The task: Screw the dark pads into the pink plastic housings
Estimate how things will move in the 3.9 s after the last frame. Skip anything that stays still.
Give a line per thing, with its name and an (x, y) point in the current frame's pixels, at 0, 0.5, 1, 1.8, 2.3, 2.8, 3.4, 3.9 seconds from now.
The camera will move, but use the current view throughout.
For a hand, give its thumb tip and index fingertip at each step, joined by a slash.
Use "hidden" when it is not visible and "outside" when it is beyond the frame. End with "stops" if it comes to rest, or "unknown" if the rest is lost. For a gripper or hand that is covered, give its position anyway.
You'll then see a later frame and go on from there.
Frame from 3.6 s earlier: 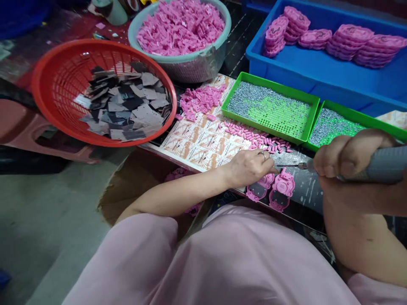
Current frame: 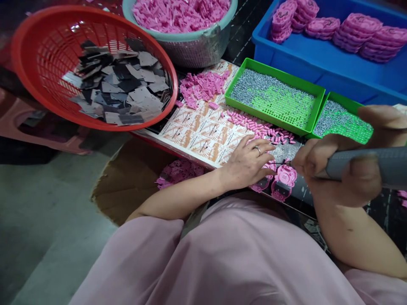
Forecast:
gray electric screwdriver: (356, 166) (335, 149) outside outside hidden hidden outside outside
pink housing with dark pad: (263, 177) (264, 175) (261, 169) (262, 169) (262, 174) (251, 153) stops
left hand: (276, 170)/(271, 162) (266, 189)/(272, 168) (265, 186)/(271, 166) (288, 142)/(291, 130) (291, 160)/(281, 158) (294, 170)/(290, 167) (290, 173)/(287, 174) (295, 173)/(289, 172)
right hand: (351, 161)/(331, 163) (302, 150)/(308, 131) outside outside unknown

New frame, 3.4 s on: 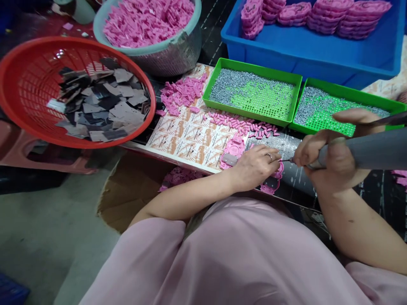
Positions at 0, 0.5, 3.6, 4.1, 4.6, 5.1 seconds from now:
gray electric screwdriver: (362, 152) (373, 167) hidden hidden hidden hidden
stack of pink housings: (252, 18) (252, 18) hidden hidden (279, 23) (275, 161)
left hand: (276, 166)/(275, 167) (280, 165)/(276, 165) (188, 146)/(195, 140) (187, 145)/(195, 141) (188, 145)/(195, 139) (233, 158)/(240, 143)
right hand: (329, 147)/(342, 122) (385, 165)/outside unknown

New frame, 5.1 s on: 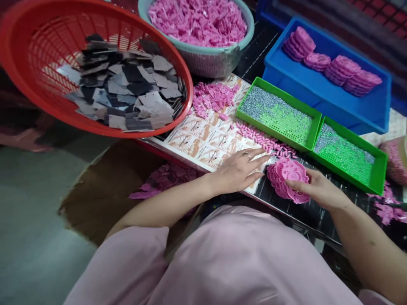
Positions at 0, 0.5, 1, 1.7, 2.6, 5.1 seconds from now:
stack of pink housings: (288, 180) (290, 177) (290, 179) (313, 189) (319, 196) hidden
pink plastic housing: hidden hidden hidden (287, 181) (269, 170) (248, 164)
left hand: (261, 172)/(269, 159) (274, 172)/(282, 159) (274, 171)/(284, 160) (278, 186)/(292, 167) (273, 181)/(266, 154) (214, 122)/(213, 121)
right hand: (284, 182)/(282, 173) (291, 179)/(289, 159) (284, 184)/(298, 150) (306, 197)/(315, 174) (311, 204)/(320, 186) unknown

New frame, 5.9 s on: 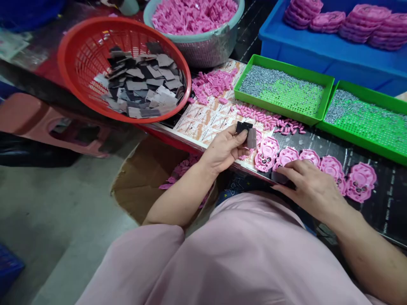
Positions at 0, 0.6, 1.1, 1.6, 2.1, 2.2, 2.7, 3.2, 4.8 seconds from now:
bunch of dark pads: (246, 134) (283, 148) (330, 176) (324, 163) (320, 175) (320, 175) (300, 163) (309, 174) hidden
dark gray pad: (280, 177) (364, 177) (358, 186) (358, 189) hidden hidden hidden hidden hidden
left hand: (255, 132)/(248, 132) (294, 155)/(279, 149) (350, 184)/(325, 176) (349, 174)/(322, 166) (333, 184)/(324, 176) (331, 184)/(328, 173) (314, 166)/(310, 157) (304, 179)/(316, 150) (169, 72)/(168, 79)
right hand: (277, 183)/(278, 171) (374, 177)/(374, 171) (359, 182)/(361, 174) (365, 182)/(360, 173) (336, 174)/(332, 173) (339, 176)/(335, 172) (330, 180)/(328, 176) (318, 180)/(321, 167) (311, 171)/(307, 161)

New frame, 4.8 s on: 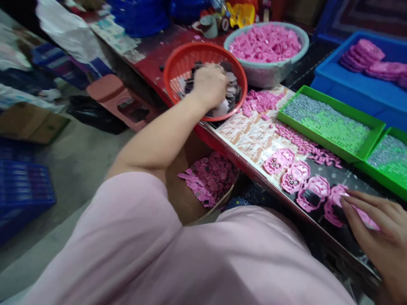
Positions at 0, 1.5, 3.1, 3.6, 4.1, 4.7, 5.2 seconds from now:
pink plastic housing: (296, 176) (296, 176) (290, 174) (287, 161) stops
left hand: (233, 86)/(227, 90) (231, 97)/(229, 97) (309, 166)/(317, 169) (391, 251)/(384, 235) (399, 234)/(391, 222) (404, 235)/(389, 224) (399, 232)/(388, 224)

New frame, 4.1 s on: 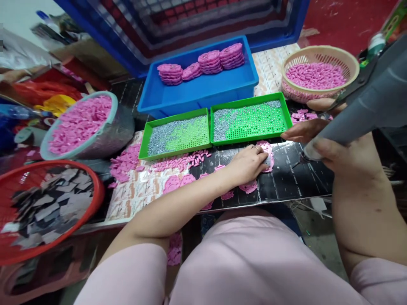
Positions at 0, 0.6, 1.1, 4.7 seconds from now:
gray electric screwdriver: (362, 110) (319, 94) (301, 51) (255, 78)
right hand: (312, 143)/(310, 103) (305, 118)/(311, 99) (303, 68)/(313, 63) (288, 73)/(307, 70)

